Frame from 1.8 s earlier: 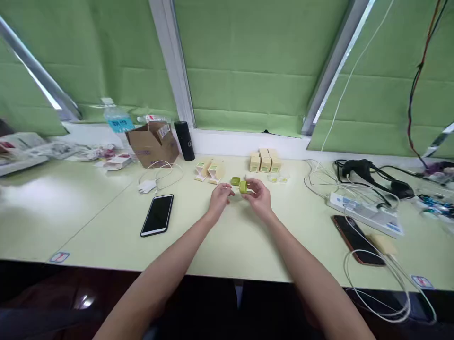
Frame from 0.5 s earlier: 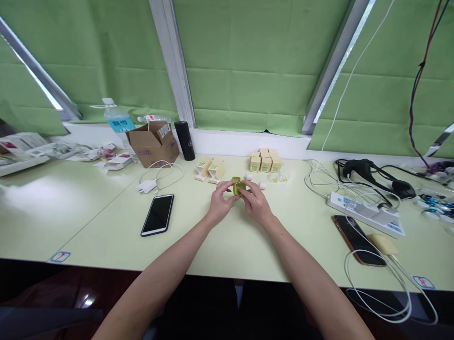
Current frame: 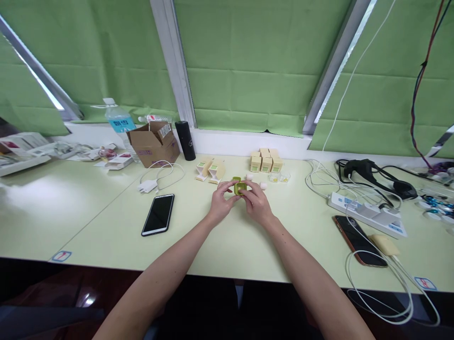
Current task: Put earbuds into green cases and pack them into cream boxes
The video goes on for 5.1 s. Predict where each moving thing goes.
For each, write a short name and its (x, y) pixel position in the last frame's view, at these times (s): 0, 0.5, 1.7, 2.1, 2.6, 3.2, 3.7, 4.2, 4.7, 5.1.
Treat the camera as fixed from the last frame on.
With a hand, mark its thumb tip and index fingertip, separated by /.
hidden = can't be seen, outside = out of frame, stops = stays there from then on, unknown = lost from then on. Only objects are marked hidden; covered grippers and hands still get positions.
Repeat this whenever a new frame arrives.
white earbud: (263, 186) (263, 186) (246, 186) (245, 188) (246, 189) (240, 187) (238, 191) stops
right hand: (243, 196)/(236, 192) (257, 188)/(257, 175) (243, 187)/(243, 185) (243, 188)/(242, 186) (243, 188)/(242, 187) (239, 188)/(235, 190) (241, 195)/(236, 185) stops

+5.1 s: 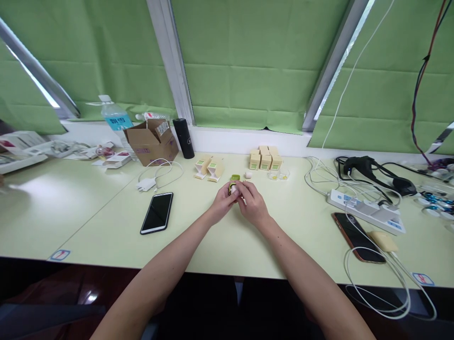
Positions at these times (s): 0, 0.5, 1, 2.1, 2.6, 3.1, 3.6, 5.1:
green earbud case: (232, 188) (232, 188) (232, 189) (231, 181) (232, 182) (233, 182) (232, 181) (242, 182)
white earbud: (234, 189) (234, 189) (234, 189) (234, 180) (235, 181) (236, 181) (237, 180) hidden
clear plastic case lid: (273, 176) (273, 176) (273, 176) (273, 176) (270, 178) (269, 179) (250, 182) (243, 180)
left hand: (240, 191)/(241, 184) (239, 191)/(241, 185) (240, 192)/(241, 184) (234, 187)/(230, 176) (234, 187)/(230, 176) (236, 188)/(231, 176) (236, 187)/(231, 174) (239, 194)/(238, 182)
right hand: (239, 194)/(232, 182) (238, 194)/(232, 185) (239, 194)/(233, 185) (262, 187)/(270, 175) (268, 184)/(275, 177) (268, 186)/(271, 182) (250, 188)/(252, 178) (242, 188)/(247, 177)

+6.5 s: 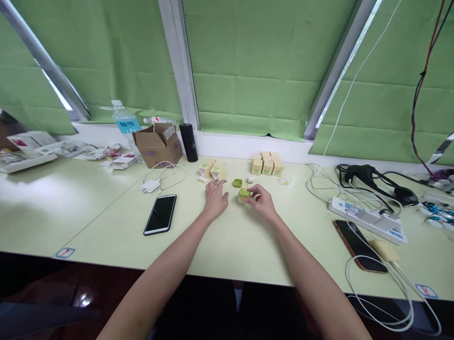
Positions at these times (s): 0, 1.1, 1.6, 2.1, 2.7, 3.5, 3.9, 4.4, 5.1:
small cream box: (219, 171) (236, 162) (254, 172) (242, 186) stops
left hand: (226, 193)/(226, 182) (238, 188)/(240, 176) (242, 200)/(245, 195) (234, 191)/(238, 184) (237, 191)/(238, 182) (240, 196)/(238, 179) (236, 191)/(235, 181) (236, 191)/(234, 182) (239, 193)/(235, 184)
right hand: (245, 199)/(248, 193) (250, 189)/(249, 178) (254, 186)/(252, 177) (250, 192)/(244, 185) (244, 195)/(244, 183) (246, 192)/(245, 182) (245, 196)/(242, 184) stops

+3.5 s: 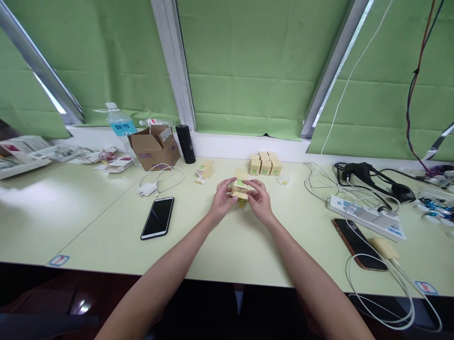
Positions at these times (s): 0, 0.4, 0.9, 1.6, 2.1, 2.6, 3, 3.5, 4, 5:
green earbud case: (242, 202) (242, 202) (242, 202) (242, 202) (242, 202) (242, 200) (242, 199) (259, 187) (256, 183) (253, 186)
clear plastic case lid: hidden hidden hidden hidden hidden hidden (242, 196) (258, 185) (255, 181) (252, 184)
small cream box: (240, 185) (238, 186) (238, 186) (238, 186) (238, 185) (230, 181) (224, 186) (226, 192) (227, 191) (245, 200)
left hand: (238, 197)/(236, 180) (234, 192)/(232, 182) (234, 192)/(232, 183) (237, 194)/(233, 185) (238, 194)/(233, 184) (229, 190)/(220, 182) (225, 191)/(217, 178) (222, 194)/(217, 179) (226, 194)/(218, 183) (240, 207)/(246, 191)
right hand: (244, 193)/(243, 182) (243, 196)/(240, 184) (240, 197)/(239, 185) (241, 195)/(239, 185) (240, 195)/(239, 184) (239, 205)/(230, 190) (240, 205)/(240, 193) (254, 188)/(257, 182) (252, 186)/(256, 180) (250, 192)/(254, 180)

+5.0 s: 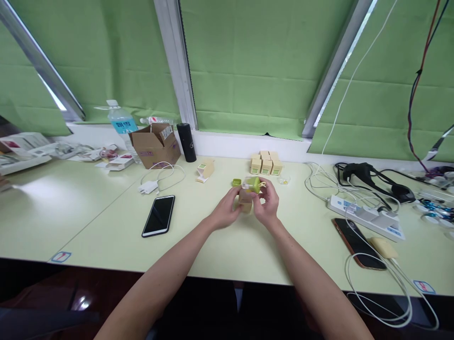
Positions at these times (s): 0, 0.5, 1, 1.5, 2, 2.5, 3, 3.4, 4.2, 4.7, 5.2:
green earbud case: (254, 185) (252, 188) (244, 192) (243, 194) (242, 198) (243, 198) (243, 198) hidden hidden hidden hidden
clear plastic case lid: (253, 183) (251, 186) (244, 190) (243, 193) (242, 197) (243, 197) (243, 197) hidden hidden hidden hidden
left hand: (241, 206)/(246, 190) (240, 205)/(242, 193) (242, 203)/(238, 194) (241, 204)/(237, 195) (242, 204)/(239, 192) (241, 204)/(239, 189) (238, 195)/(234, 188) (242, 196)/(238, 188) (238, 197)/(238, 193) (237, 198)/(237, 198) (235, 199)/(236, 199)
right hand: (251, 191)/(255, 179) (251, 194)/(252, 182) (245, 200)/(242, 191) (248, 192)/(244, 193) (244, 194)/(243, 196) (256, 186)/(251, 186) (248, 192)/(252, 185) (246, 194)/(249, 188) (246, 197)/(247, 197) (247, 199)/(247, 200) (246, 201)/(245, 204)

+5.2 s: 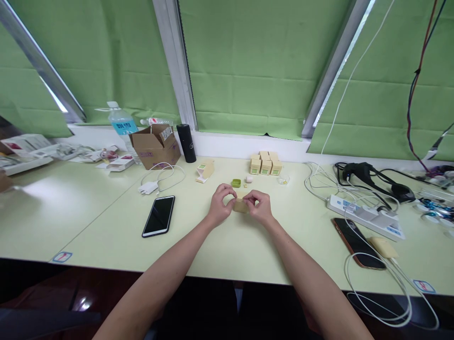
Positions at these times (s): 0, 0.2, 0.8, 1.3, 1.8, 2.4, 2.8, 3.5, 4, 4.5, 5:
small cream box: (240, 205) (240, 205) (241, 202) (241, 201) (243, 201) (244, 199) (243, 198) (237, 166) (238, 169) (243, 165) (244, 164)
left hand: (235, 199)/(235, 200) (234, 200)/(236, 201) (229, 199)/(236, 193) (228, 203)/(234, 191) (229, 201)/(234, 191) (237, 206)/(236, 187) (240, 205)/(240, 190) (236, 169)/(235, 159) (232, 178)/(236, 172) (241, 174)/(244, 170) (216, 175)/(214, 165)
right hand: (246, 201)/(244, 204) (245, 199)/(246, 207) (252, 192)/(248, 204) (256, 188)/(251, 196) (257, 185)/(255, 194) (260, 189)/(258, 192) (257, 192)/(254, 195) stops

